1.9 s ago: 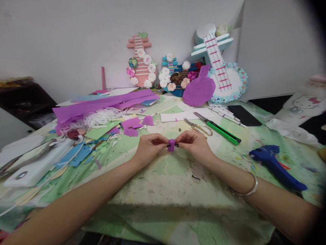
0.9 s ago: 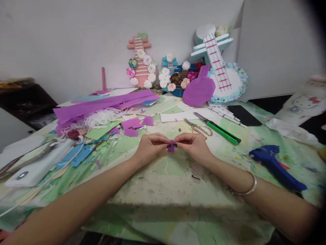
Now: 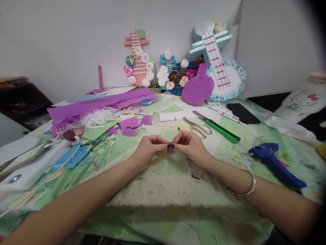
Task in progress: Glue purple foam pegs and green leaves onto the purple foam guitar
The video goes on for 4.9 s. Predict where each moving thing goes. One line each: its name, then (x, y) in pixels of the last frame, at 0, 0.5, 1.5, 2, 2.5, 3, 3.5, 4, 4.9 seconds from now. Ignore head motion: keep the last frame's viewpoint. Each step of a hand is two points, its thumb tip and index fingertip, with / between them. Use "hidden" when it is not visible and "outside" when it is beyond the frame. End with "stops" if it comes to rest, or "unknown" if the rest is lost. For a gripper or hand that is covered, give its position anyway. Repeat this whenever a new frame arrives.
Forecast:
small purple paper-wrapped foam peg: (170, 148) (170, 147) (171, 145) (171, 146) (172, 145) (164, 137) (173, 135) (176, 128) (181, 146)
blue hot glue gun: (273, 161) (273, 161) (273, 161) (273, 161) (273, 161) (273, 161) (273, 161) (273, 161) (312, 152)
left hand: (171, 147)/(169, 145) (170, 150)/(167, 141) (173, 142)/(170, 139) (172, 144)/(173, 140) (169, 145)/(172, 146) (166, 137)/(162, 132) (172, 132)/(166, 129) (178, 124)/(169, 122) (184, 150)/(180, 143)
right hand: (171, 147)/(176, 145) (173, 148)/(173, 148) (174, 141)/(174, 141) (177, 141)/(174, 142) (183, 135)/(185, 136) (187, 137)/(189, 136) (179, 137)/(175, 134) (200, 135)/(199, 143) (299, 165)/(299, 161)

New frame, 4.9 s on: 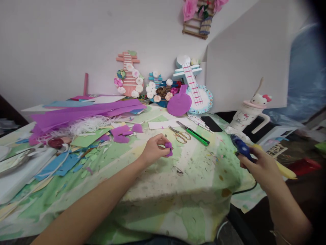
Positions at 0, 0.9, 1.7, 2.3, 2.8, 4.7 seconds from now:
small purple paper-wrapped foam peg: (169, 148) (171, 151) (172, 153) stops
blue hot glue gun: (242, 148) (192, 161) (192, 162) (194, 164) (210, 170) (233, 157)
left hand: (171, 151)/(168, 146) (172, 157)/(172, 151) (173, 158)/(173, 151) (173, 157)/(173, 152) (173, 156)/(173, 153) (174, 158)/(173, 138)
right hand: (237, 156)/(238, 153) (188, 169)/(192, 173) (189, 170)/(192, 173) (190, 171)/(192, 173) (202, 177)/(200, 174) (206, 121)/(208, 120)

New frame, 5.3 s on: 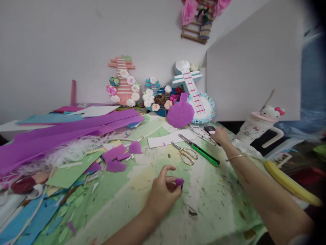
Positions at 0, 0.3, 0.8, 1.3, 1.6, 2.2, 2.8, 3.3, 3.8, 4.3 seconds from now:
small purple paper-wrapped foam peg: (179, 182) (171, 173) (170, 167) (170, 167) (169, 166) (170, 167) (168, 169) (169, 170) (167, 165) (163, 169)
left hand: (182, 188)/(176, 172) (174, 176)/(168, 173) (172, 169)/(171, 168) (172, 171)/(169, 171) (172, 169)/(169, 170) (173, 169)/(169, 172) (172, 172)/(170, 174) (172, 173)/(170, 174) (168, 166)/(167, 167) (162, 175)/(166, 171)

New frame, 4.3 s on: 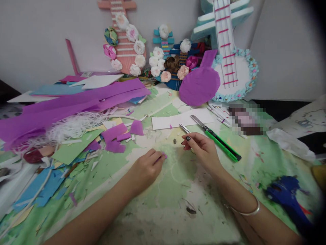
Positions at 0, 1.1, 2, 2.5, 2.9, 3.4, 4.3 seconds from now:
small purple paper-wrapped foam peg: (164, 157) (157, 149) (165, 155) (165, 154) (159, 152) (157, 152) (147, 140)
purple foam guitar: (200, 85) (200, 85) (200, 85) (200, 85) (200, 85) (198, 86) (200, 78)
left hand: (163, 164)/(167, 159) (153, 148)/(156, 148) (162, 153)/(161, 153) (163, 154)/(163, 154) (160, 156)/(158, 152) (158, 157)/(156, 150) (143, 143)/(144, 140)
right hand: (188, 138)/(183, 139) (171, 163)/(165, 163) (172, 158)/(168, 150) (172, 162)/(167, 159) (178, 151)/(184, 155) (205, 91)/(203, 95) (218, 75)/(217, 76)

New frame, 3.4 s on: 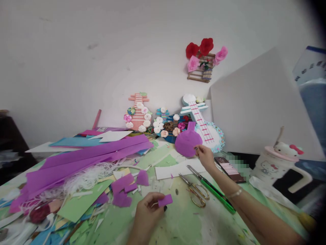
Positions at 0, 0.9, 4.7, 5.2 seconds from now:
small purple paper-wrapped foam peg: (165, 200) (155, 189) hidden hidden
purple foam guitar: (188, 143) (188, 138) hidden outside
rectangular purple paper scrap: (122, 183) (122, 183) (134, 137) (175, 138)
left hand: (167, 206)/(164, 199) (152, 192)/(152, 189) (128, 142)/(125, 138) (161, 141)/(162, 132)
right hand: (194, 148)/(193, 150) (199, 138)/(199, 138) unknown

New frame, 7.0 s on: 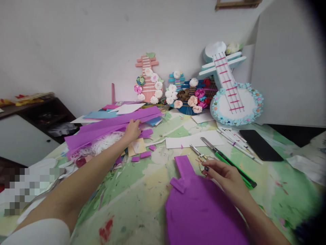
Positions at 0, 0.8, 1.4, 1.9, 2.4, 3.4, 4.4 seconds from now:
small purple paper-wrapped foam peg: (177, 185) (178, 185) (181, 172) (186, 161) (190, 163) (178, 168) (181, 176)
small purple paper-wrapped foam peg: (145, 155) (145, 155) (162, 164) stops
left hand: (143, 130)/(143, 124) (153, 146)/(153, 145) (156, 167)/(160, 169) (166, 154)/(167, 146) (137, 138)/(134, 135) (180, 171)/(181, 163) (187, 180)/(180, 176)
right hand: (206, 168)/(202, 166) (186, 191)/(180, 179) (171, 171)/(167, 155) (189, 163)/(187, 157) (196, 166)/(195, 158) (199, 162)/(196, 159) (189, 175)/(184, 176)

